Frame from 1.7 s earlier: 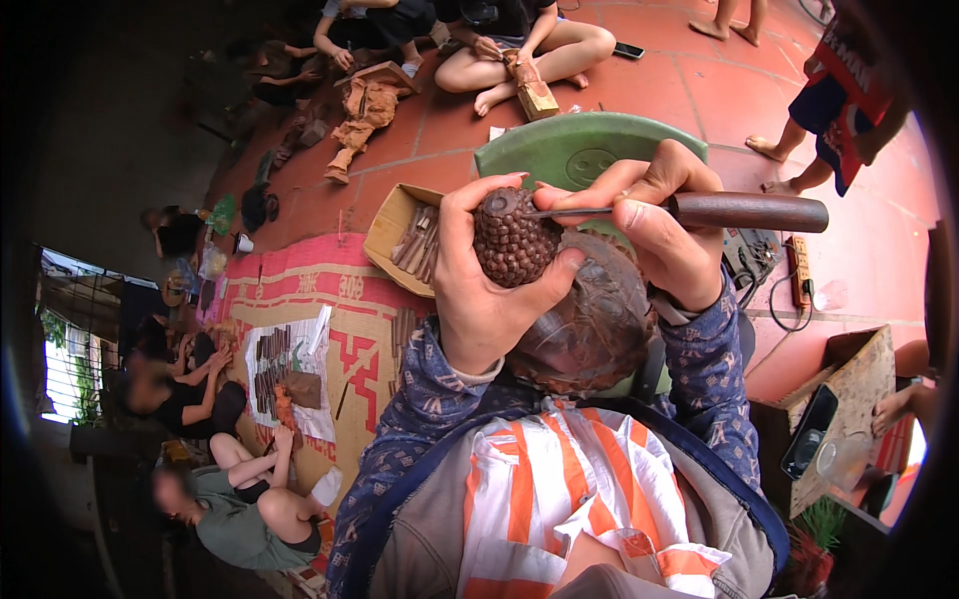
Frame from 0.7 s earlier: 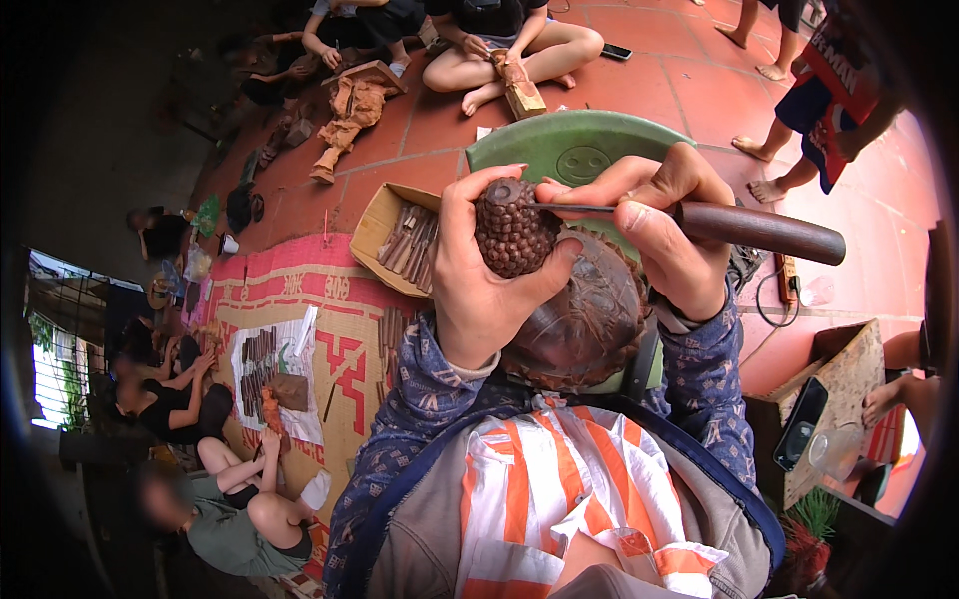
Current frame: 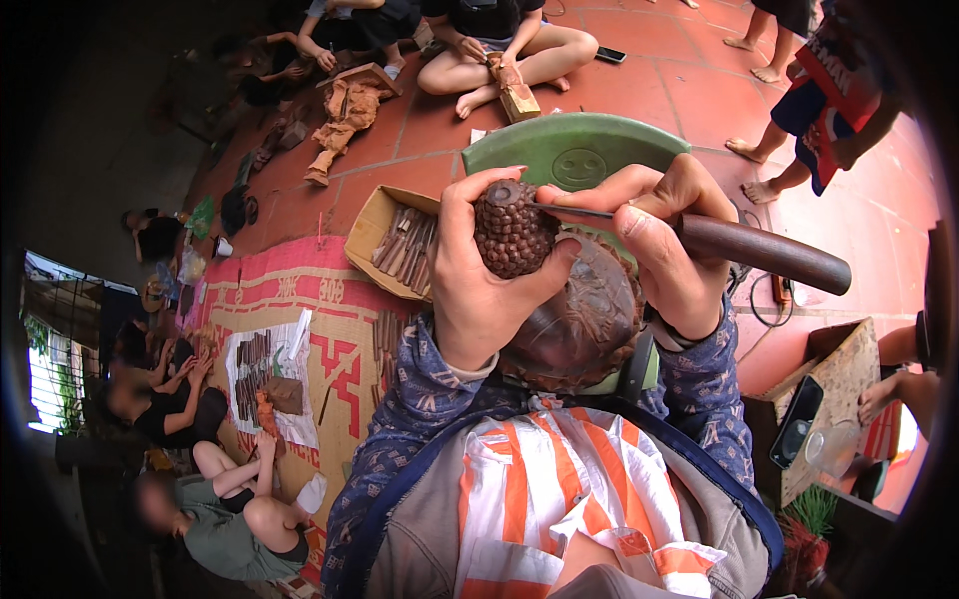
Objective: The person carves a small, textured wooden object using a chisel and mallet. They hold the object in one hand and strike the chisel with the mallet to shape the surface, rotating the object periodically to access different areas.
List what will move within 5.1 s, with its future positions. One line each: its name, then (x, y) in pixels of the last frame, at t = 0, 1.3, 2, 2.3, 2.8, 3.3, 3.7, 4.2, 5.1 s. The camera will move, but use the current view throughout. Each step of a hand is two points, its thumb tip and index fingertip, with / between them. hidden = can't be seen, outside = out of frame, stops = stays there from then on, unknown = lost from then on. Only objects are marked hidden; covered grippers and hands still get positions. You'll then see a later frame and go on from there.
dark wooden Buddha statue: (551, 280) (545, 286) (542, 288) (539, 288) (539, 291) (535, 296) stops
wooden-handled chisel: (686, 231) (689, 250) (669, 292) (678, 274) (677, 287) (675, 176) (686, 186) (664, 157) (662, 122)
left hand: (572, 245)/(508, 171) (557, 246)/(501, 177) (563, 249)/(498, 179) (561, 251)/(499, 181) (562, 255)/(499, 184) (561, 254)/(497, 185) (550, 259)/(496, 187) (561, 267)/(494, 192) (552, 264)/(496, 193)
right hand: (618, 210)/(650, 224) (615, 232)/(650, 245) (569, 258)/(609, 261) (570, 248)/(609, 257) (573, 249)/(611, 261) (569, 231)/(623, 223) (618, 191)/(641, 195) (594, 166)/(627, 167) (560, 190)/(594, 182)

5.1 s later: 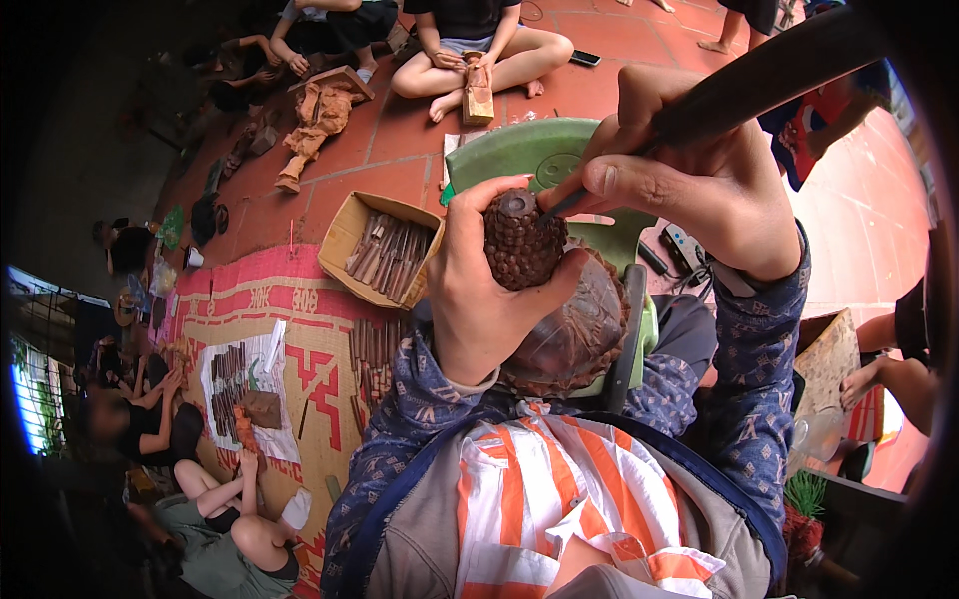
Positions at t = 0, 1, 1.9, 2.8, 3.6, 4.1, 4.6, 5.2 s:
dark wooden Buddha statue: (548, 288) (553, 293) (516, 306) (541, 290) (543, 287) (544, 286) (552, 296) (544, 291)
wooden-handled chisel: (692, 114) (718, 233) (620, 386) (618, 367) (620, 366) (642, 361) (654, 413) (652, 404)
left hand: (564, 252)/(514, 180) (572, 268)/(514, 176) (520, 316)/(500, 296) (581, 326)/(553, 178) (575, 289)/(556, 181) (582, 289)/(556, 184) (581, 283)/(551, 176) (541, 381)/(528, 353)
right hand: (598, 172)/(628, 166) (678, 224)/(677, 221) (634, 450)/(606, 371) (590, 424)/(592, 375) (558, 376)/(585, 357) (606, 365)/(615, 362) (564, 426)/(629, 366) (585, 420)/(592, 389)

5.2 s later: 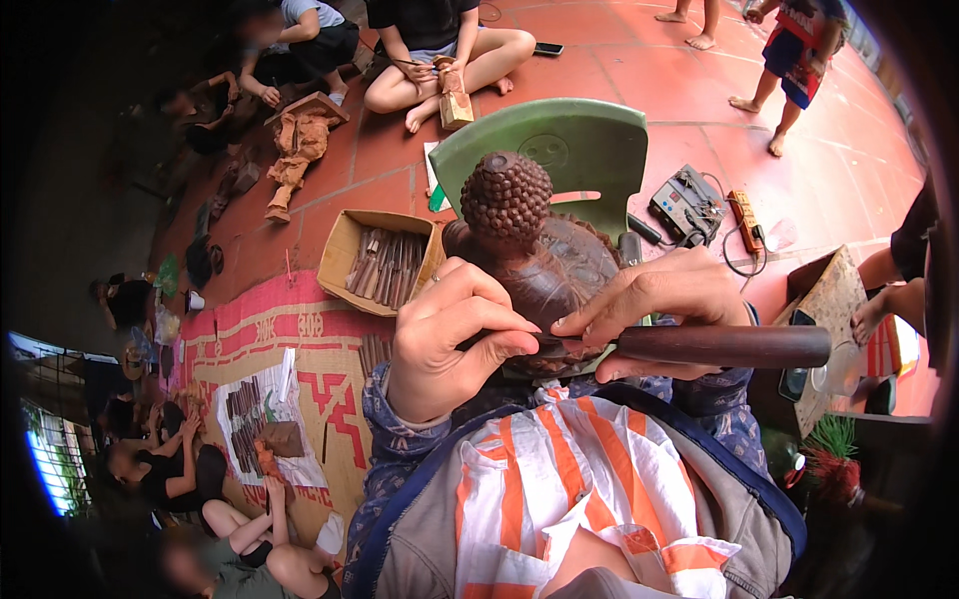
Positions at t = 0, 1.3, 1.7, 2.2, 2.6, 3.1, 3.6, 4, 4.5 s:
wooden-handled chisel: (659, 343) (653, 153) (655, 146) (664, 164) (677, 180) (700, 138) (687, 168) (643, 86) (687, 241)
left hand: (546, 343)/(528, 317) (556, 235)/(466, 156) (560, 236)/(466, 155) (561, 240)/(467, 158) (561, 240)/(470, 157) (564, 237)/(469, 155) (562, 240)/(472, 159) (569, 242)/(473, 156) (566, 300)/(508, 230)
right hand: (595, 372)/(596, 338) (611, 144)/(607, 154) (603, 146)/(605, 155) (612, 156)/(630, 164) (585, 174)/(610, 177) (620, 172)/(657, 167) (580, 167)/(582, 164) (545, 155)/(558, 146) (601, 267)/(625, 245)

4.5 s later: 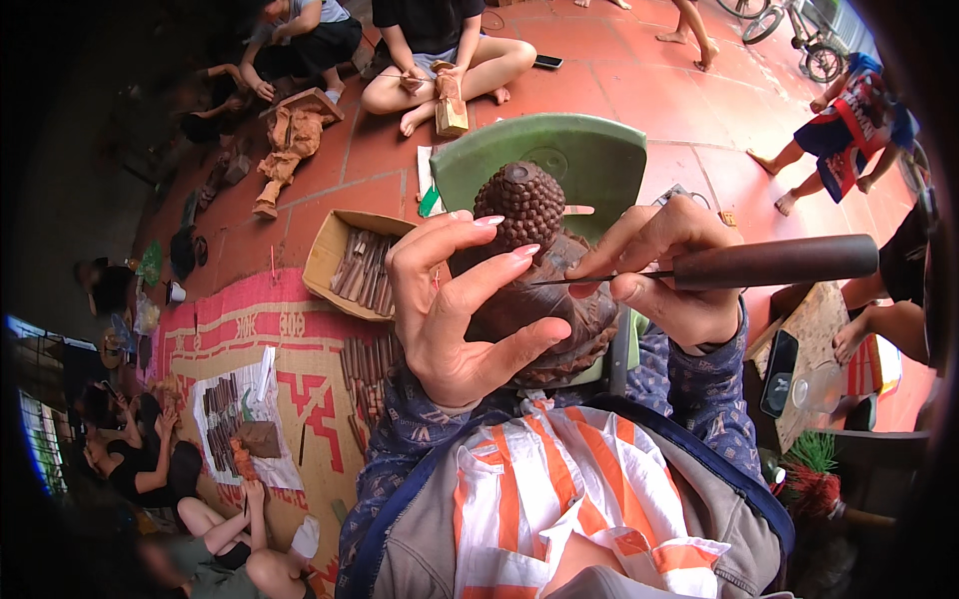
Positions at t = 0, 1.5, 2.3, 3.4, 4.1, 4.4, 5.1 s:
wooden-handled chisel: (692, 271) (652, 281) (659, 291) (662, 263) (662, 282) (666, 268) (659, 260)
left hand: (568, 320)/(518, 249) (594, 235)/(520, 163) (591, 261)/(511, 163) (594, 258)/(514, 166) (579, 257)/(534, 158) (575, 253)/(533, 159) (576, 247)/(525, 162)
right hand: (609, 292)/(632, 271) (642, 311)/(635, 300) (663, 341)/(628, 300) (650, 313)/(624, 286) (662, 317)/(644, 302) (663, 306)/(640, 288) (659, 296)/(648, 281)

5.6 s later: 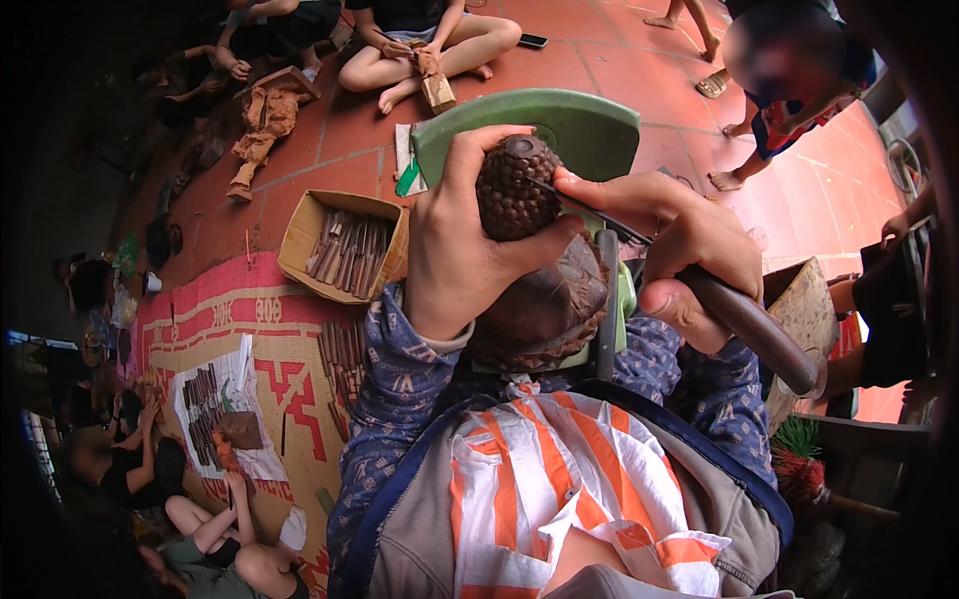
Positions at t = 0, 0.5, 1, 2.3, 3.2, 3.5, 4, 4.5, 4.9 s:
dark wooden Buddha statue: (529, 250) (531, 249) (531, 249) (533, 243) (534, 248) (545, 244) (580, 218) (571, 215) (569, 216)
wooden-handled chisel: (677, 265) (687, 235) (702, 223) (693, 235) (697, 283) (701, 282) (671, 299) (643, 260) (641, 258)
left hand: (573, 218)/(520, 135) (565, 210)/(520, 129) (563, 211)/(518, 128) (571, 210)/(519, 124) (552, 226)/(555, 147) (577, 211)/(554, 136) (620, 217)/(552, 98) (621, 209)/(550, 104) (610, 195)/(554, 113)
right hand: (653, 316)/(656, 278) (677, 258)/(661, 251) (709, 238)/(673, 236) (681, 274)/(670, 259) (720, 325)/(663, 251) (741, 344)/(657, 276) (668, 341)/(623, 310) (651, 317)/(601, 275) (643, 309)/(608, 272)

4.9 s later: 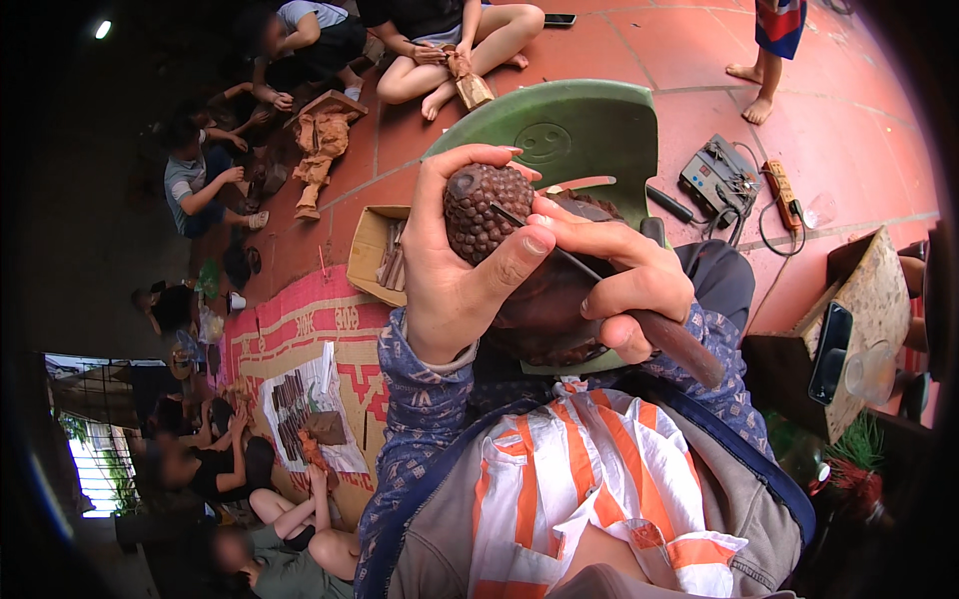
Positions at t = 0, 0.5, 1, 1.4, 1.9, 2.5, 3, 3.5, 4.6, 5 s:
dark wooden Buddha statue: (521, 262) (524, 264) (520, 266) (522, 267) (528, 274) (526, 276) (523, 276) (526, 278) (533, 281) (534, 283)
wooden-handled chisel: (614, 292) (613, 296) (605, 318) (600, 334) (614, 345) (631, 323) (642, 326) (662, 311) (698, 227) (698, 274)
left hand: (559, 235)/(501, 148) (563, 239)/(501, 158) (563, 255)/(495, 155) (549, 266)/(495, 158) (556, 292)/(490, 160) (573, 272)/(495, 166) (575, 275)/(501, 171) (570, 259)/(499, 178) (595, 279)/(494, 171) (573, 293)/(462, 156)
right hand: (606, 353)/(583, 307) (617, 366)/(589, 313) (593, 380)/(583, 328) (564, 381)/(571, 339) (595, 381)/(587, 352) (619, 346)/(599, 335) (621, 342)/(606, 336) (633, 316)/(614, 317) (664, 187)/(652, 238) (724, 274)/(646, 280)

